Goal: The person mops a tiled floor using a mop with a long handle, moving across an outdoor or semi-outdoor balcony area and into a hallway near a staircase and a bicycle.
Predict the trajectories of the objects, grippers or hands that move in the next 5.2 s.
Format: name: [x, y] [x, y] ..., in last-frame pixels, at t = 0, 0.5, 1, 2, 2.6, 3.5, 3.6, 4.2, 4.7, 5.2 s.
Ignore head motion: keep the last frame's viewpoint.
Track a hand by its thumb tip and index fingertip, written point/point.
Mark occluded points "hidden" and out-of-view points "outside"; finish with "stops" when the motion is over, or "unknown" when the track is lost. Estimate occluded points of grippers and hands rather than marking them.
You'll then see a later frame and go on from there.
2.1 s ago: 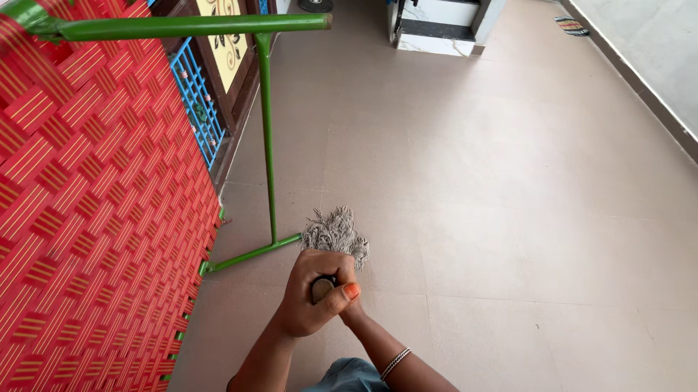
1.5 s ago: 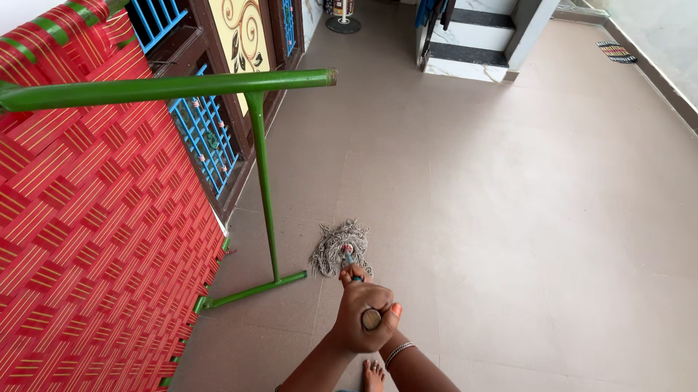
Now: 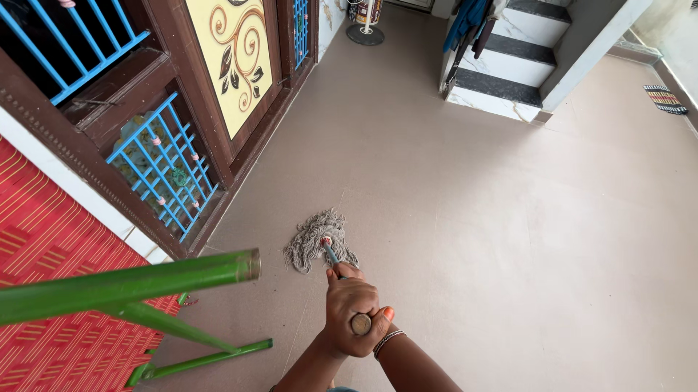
string mop with blue handle: [329, 253] [326, 205] [318, 170] [339, 123] [347, 109] [310, 63] [310, 66] [331, 53] [336, 26] [336, 22]
left hand: [386, 311]/[360, 321] [357, 238]/[343, 250] [354, 154]/[333, 177] [340, 100]/[328, 117] [362, 111]/[346, 121] [316, 36]/[302, 47] [320, 40]/[306, 50] [335, 55]/[325, 60] outside/[336, 7] [339, 6]/[330, 14]
right hand: [328, 267]/[339, 279] [320, 239]/[327, 243] [317, 207]/[322, 213] [311, 159]/[322, 164] [329, 139]/[340, 145] [296, 106]/[301, 111] [299, 106]/[304, 110] [319, 86]/[324, 89] [322, 63]/[327, 65] [322, 54]/[330, 56]

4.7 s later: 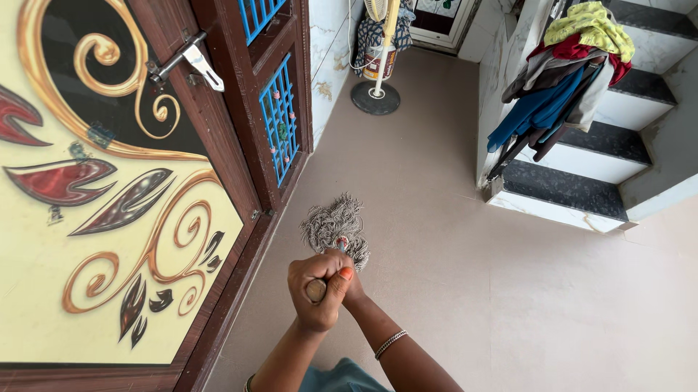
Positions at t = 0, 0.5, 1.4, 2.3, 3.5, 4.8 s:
string mop with blue handle: [338, 242] [344, 184] [355, 101] [369, 75] [410, 54] [450, 24]
left hand: [349, 266]/[330, 285] [343, 205]/[327, 219] [364, 100]/[353, 110] [360, 75]/[356, 80] [404, 38]/[392, 37] [470, 12]/[459, 15]
right hand: [318, 263]/[327, 265] [324, 209]/[336, 213] [343, 129]/[351, 137] [348, 111]/[353, 114] [398, 81]/[399, 88] [440, 51]/[444, 53]

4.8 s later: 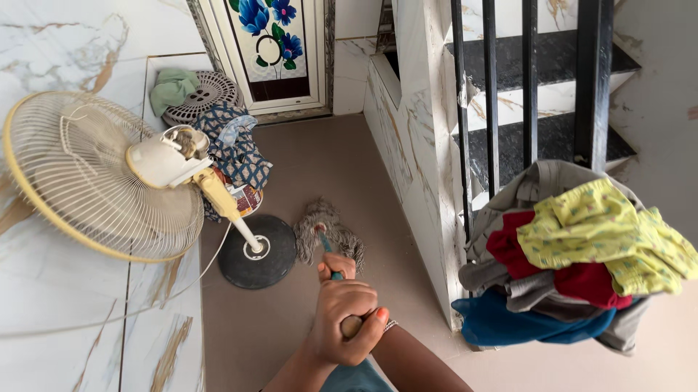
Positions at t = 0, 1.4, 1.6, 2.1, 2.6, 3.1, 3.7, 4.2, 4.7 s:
string mop with blue handle: [328, 248] [281, 116] [281, 116] [298, 101] [309, 101] [327, 116] [356, 110] [370, 106] [361, 102]
left hand: [381, 311]/[356, 323] [298, 124]/[286, 138] [294, 134]/[290, 144] [263, 96]/[267, 92] [305, 79]/[295, 91] [304, 110]/[303, 125] [325, 94]/[323, 107] [361, 64]/[349, 77] [366, 114]/[357, 117]
right hand: [327, 259]/[334, 257] [267, 146]/[277, 150] [272, 151]/[275, 147] [273, 143]/[274, 135] [290, 126]/[300, 132] [315, 132]/[323, 139] [330, 138]/[337, 140] [340, 139]/[349, 139] [348, 131]/[356, 132]

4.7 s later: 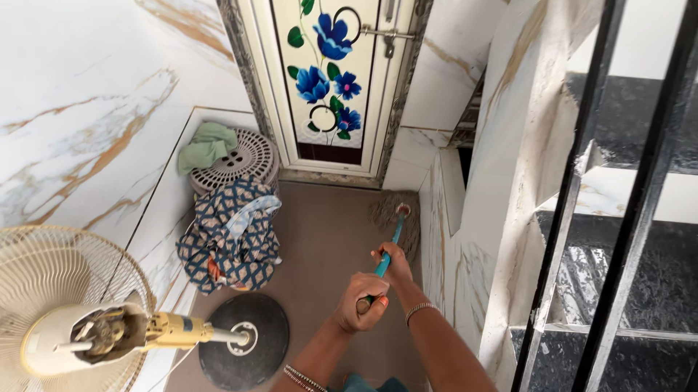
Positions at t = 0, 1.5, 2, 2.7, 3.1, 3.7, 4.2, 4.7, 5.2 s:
string mop with blue handle: [393, 243] outside [333, 304] outside outside outside outside outside outside
left hand: [381, 302]/[367, 302] outside outside outside outside outside outside unknown
right hand: [375, 253]/[384, 256] outside [320, 308]/[326, 309] [293, 391]/[308, 383] outside outside outside outside outside

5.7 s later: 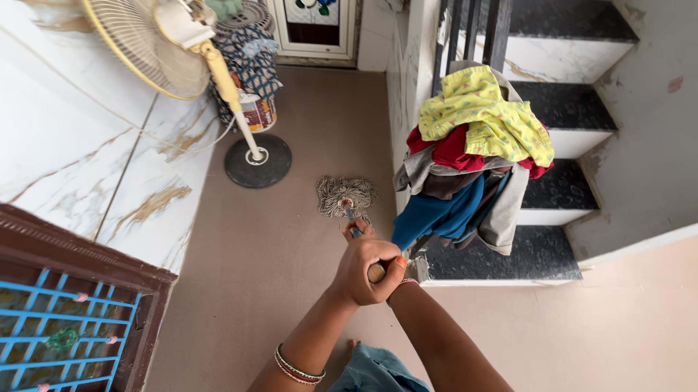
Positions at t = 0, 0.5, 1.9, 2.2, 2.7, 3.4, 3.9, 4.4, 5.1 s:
string mop with blue handle: [351, 218] [320, 307] [304, 281] [298, 324] outside outside [439, 388] outside outside
left hand: [401, 262]/[383, 272] outside [345, 387]/outside outside outside outside outside outside outside
right hand: [350, 250]/[355, 245] [303, 320]/[311, 309] [297, 283]/[298, 282] [295, 329]/[295, 323] outside [354, 376]/[364, 386] [398, 355]/[407, 352] outside [421, 373]/[429, 371]

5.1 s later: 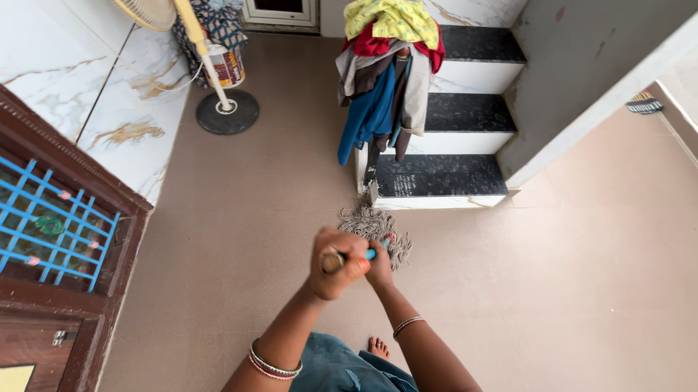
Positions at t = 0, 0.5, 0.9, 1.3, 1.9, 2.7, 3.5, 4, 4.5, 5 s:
string mop with blue handle: [376, 248] [387, 253] [442, 201] [500, 201] [516, 179] [509, 179] [500, 225] [452, 294] [501, 277] [534, 298]
left hand: [360, 263]/[340, 268] [401, 188]/[376, 209] [494, 235]/[466, 235] [523, 243]/[504, 240] [514, 210]/[501, 208] [501, 208]/[489, 205] [492, 225]/[474, 235] [488, 258]/[450, 263] [540, 328]/[507, 321] [559, 358]/[534, 359]
right hand: [358, 255]/[365, 254] [356, 244]/[358, 249] [425, 224]/[420, 221] [476, 212]/[476, 221] [486, 190]/[494, 197] [478, 195]/[485, 198] [450, 229]/[457, 235] [407, 270]/[411, 272] [457, 266]/[467, 275] [476, 292]/[487, 293]

